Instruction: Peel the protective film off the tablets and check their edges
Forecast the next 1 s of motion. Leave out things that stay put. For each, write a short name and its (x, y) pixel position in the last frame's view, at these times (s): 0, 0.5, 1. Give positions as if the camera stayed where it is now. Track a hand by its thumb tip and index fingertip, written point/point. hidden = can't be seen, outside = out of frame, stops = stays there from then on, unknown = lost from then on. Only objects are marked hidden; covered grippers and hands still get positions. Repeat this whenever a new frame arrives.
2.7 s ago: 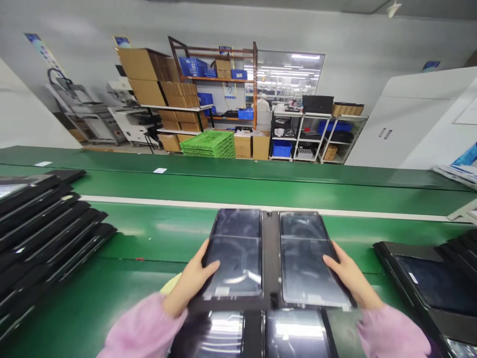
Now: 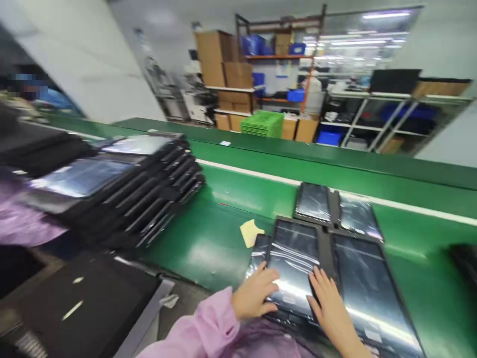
clear protective film: (293, 266) (293, 257) (272, 233)
left hand: (279, 311)/(280, 293) (269, 276)/(271, 281) (247, 241)/(244, 248)
right hand: (311, 295)/(308, 277) (321, 299)/(319, 276) (328, 281)/(323, 277)

